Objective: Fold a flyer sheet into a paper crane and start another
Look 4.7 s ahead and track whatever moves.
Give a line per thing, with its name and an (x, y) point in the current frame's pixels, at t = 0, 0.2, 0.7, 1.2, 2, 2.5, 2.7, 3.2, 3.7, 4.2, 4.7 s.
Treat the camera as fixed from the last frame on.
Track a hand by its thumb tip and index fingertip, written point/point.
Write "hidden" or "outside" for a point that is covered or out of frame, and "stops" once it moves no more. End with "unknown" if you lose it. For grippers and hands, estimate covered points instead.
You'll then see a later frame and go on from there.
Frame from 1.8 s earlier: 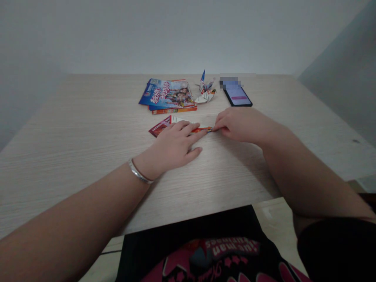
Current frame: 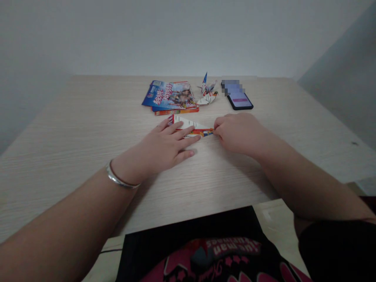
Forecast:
red and white printed flyer sheet: (184, 125) (185, 124) (185, 124) (185, 127) (195, 128) (196, 132) (196, 131) (191, 123) (189, 121) (190, 122) (194, 129)
left hand: (195, 153)/(201, 136) (196, 151)/(201, 134) (192, 152)/(194, 139) (182, 141)/(175, 146) (186, 130)/(184, 134) (192, 130)/(190, 133) (189, 127)/(188, 130) (179, 119)/(179, 121) (177, 117)/(177, 120) (179, 118)/(179, 122) (192, 130)/(189, 134)
right hand: (219, 132)/(217, 135) (217, 133)/(216, 137) (221, 127)/(221, 130) (221, 126)/(223, 129) (207, 129)/(203, 130) (200, 133)/(202, 133) (207, 132)/(207, 132) (218, 127)/(216, 126) (220, 117)/(218, 116) (210, 124)/(209, 125) (195, 130)/(197, 134)

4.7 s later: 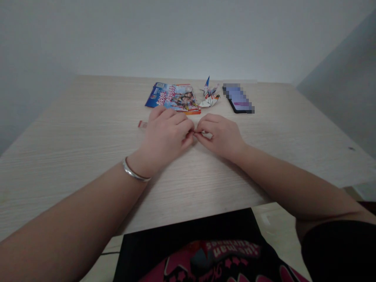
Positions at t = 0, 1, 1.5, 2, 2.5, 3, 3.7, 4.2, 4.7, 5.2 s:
red and white printed flyer sheet: (194, 132) (191, 120) (190, 124) (193, 142) (194, 144) (192, 142) (192, 140) (197, 142) (199, 141) (199, 139)
left hand: (192, 133)/(189, 136) (175, 123)/(174, 125) (176, 120)/(175, 117) (188, 141)/(192, 131) (188, 144)/(187, 135) (178, 125)/(177, 124) (175, 132)/(178, 125) (185, 144)/(189, 139) (187, 148)/(189, 141) (189, 149)/(189, 139)
right hand: (195, 133)/(197, 137) (218, 126)/(222, 131) (219, 129)/(219, 132) (212, 131)/(212, 132) (208, 138)/(204, 131) (200, 150)/(204, 139) (205, 144)/(203, 134) (210, 139)/(201, 125) (210, 136)/(200, 123) (215, 138)/(211, 136)

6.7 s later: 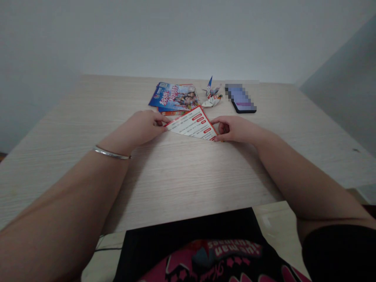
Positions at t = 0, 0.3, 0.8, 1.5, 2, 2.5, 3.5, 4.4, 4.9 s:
red and white printed flyer sheet: (193, 126) (191, 120) (193, 117) (192, 124) (190, 124) (187, 123) (182, 118) stops
left hand: (166, 127)/(172, 123) (165, 128)/(165, 127) (172, 126)/(171, 117) (186, 147)/(194, 140) (183, 140)/(183, 144) (173, 123)/(171, 127) (174, 133)/(178, 134) (168, 131)/(177, 132) (170, 131)/(177, 132)
right hand: (213, 142)/(206, 127) (214, 138)/(214, 134) (211, 133)/(210, 129) (207, 140)/(199, 126) (208, 137)/(203, 132) (206, 134)/(203, 133) (200, 132)/(194, 133) stops

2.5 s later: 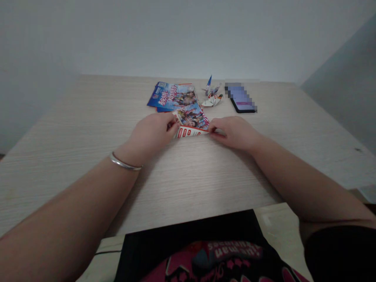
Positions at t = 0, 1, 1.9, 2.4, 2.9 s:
red and white printed flyer sheet: (191, 124) (186, 119) stops
left hand: (177, 124)/(174, 128) (179, 134)/(182, 135) (172, 132)/(180, 133) (174, 132)/(180, 133) (189, 139)/(192, 129)
right hand: (210, 135)/(207, 133) (204, 133)/(197, 134) (203, 132)/(195, 134) (203, 132)/(196, 134) (208, 131)/(201, 130)

